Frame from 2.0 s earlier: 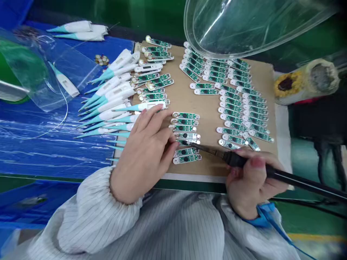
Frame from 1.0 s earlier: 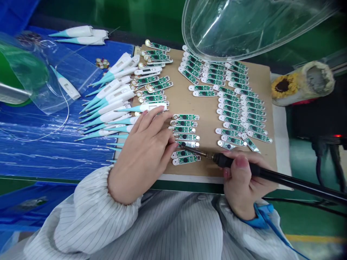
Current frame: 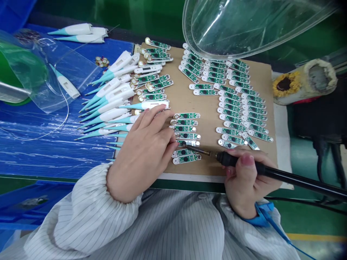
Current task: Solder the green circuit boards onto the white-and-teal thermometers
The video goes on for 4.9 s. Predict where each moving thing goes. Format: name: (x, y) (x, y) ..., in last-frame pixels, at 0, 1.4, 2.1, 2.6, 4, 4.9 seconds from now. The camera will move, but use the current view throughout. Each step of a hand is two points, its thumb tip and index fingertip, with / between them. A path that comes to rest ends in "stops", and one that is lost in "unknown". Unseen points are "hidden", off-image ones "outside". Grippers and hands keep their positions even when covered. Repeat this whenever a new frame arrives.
black soldering iron: (254, 167) (226, 173) (210, 156) (213, 155) (246, 183) (251, 174)
left hand: (174, 139)/(172, 146) (170, 160)/(171, 157) (101, 60)/(100, 64) (101, 59)/(102, 58) (192, 160)/(187, 169) (182, 157)/(186, 161)
right hand: (241, 152)/(232, 155) (189, 167)/(202, 140) (185, 150)/(191, 125) (183, 154)/(192, 127) (192, 179)/(228, 156) (204, 166)/(232, 144)

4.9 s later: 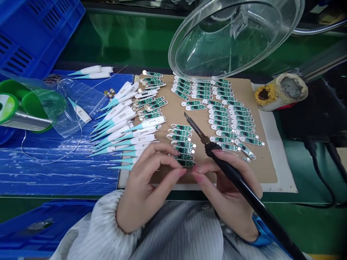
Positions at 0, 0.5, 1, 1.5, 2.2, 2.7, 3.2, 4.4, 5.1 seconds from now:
black soldering iron: (234, 177) (246, 172) (238, 175) (236, 175) (239, 176) (237, 175) (235, 175) (213, 183) (209, 176)
small brass buzzer disc: (184, 170) (174, 156) (172, 156) (172, 156) (172, 156) (173, 157) (173, 157) (171, 156) (169, 154)
left hand: (178, 167)/(182, 170) (171, 153)/(171, 157) (170, 154)/(171, 159) unknown
right hand: (198, 173)/(215, 152) (234, 165)/(222, 160) (226, 165)/(217, 165) (223, 166)/(217, 165) (230, 165)/(221, 166) (224, 165)/(218, 166) (224, 165)/(218, 166) (186, 164)/(186, 147) (183, 165)/(183, 147)

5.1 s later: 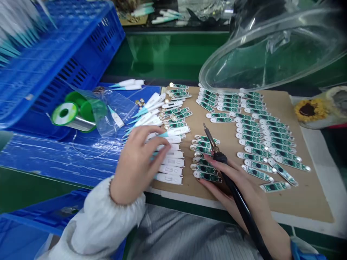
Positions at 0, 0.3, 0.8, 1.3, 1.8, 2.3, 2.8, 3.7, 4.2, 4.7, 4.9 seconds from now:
black soldering iron: (235, 192) (227, 185) (227, 184) (230, 188) (233, 191) (234, 192) (235, 192) (280, 213) (276, 205) (273, 205) (281, 200)
small brass buzzer disc: hidden hidden hidden hidden hidden (131, 100) (127, 95) (216, 188) (215, 187) (213, 185) (208, 185)
left hand: (170, 150)/(173, 150) (131, 98)/(131, 100) (134, 98)/(134, 99) (128, 98)/(131, 98) (129, 101)/(131, 102) (131, 101)/(130, 99) (126, 96)/(127, 94) (219, 189)/(217, 187) (215, 189)/(215, 185) (208, 185)/(216, 190) (203, 185)/(210, 187)
right hand: (204, 175)/(207, 157) (203, 174)/(210, 151) (201, 174)/(204, 153) (202, 173)/(206, 153) (205, 177)/(208, 158) (205, 175)/(206, 156) (205, 176)/(208, 158) (218, 193)/(248, 179) (221, 187)/(252, 169) (218, 187)/(245, 168) (226, 180)/(254, 161)

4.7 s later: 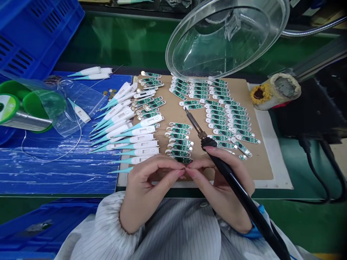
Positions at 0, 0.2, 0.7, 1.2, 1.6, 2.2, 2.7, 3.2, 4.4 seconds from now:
black soldering iron: (229, 176) (235, 171) (226, 175) (248, 173) (241, 176) (239, 176) (237, 177) (240, 177) (237, 178)
small brass buzzer disc: (184, 169) (181, 170) (182, 171) (171, 159) stops
left hand: (181, 170)/(186, 172) (177, 170)/(182, 171) (175, 169)/(179, 171) (166, 156)/(169, 160) (169, 157)/(171, 161) stops
right hand: (191, 170)/(207, 148) (197, 163)/(215, 141) (192, 173)/(207, 151) (237, 166)/(224, 160) (230, 165)/(222, 168) (225, 165)/(219, 168) (225, 166)/(219, 169) (230, 166)/(223, 170) (223, 169)/(218, 172)

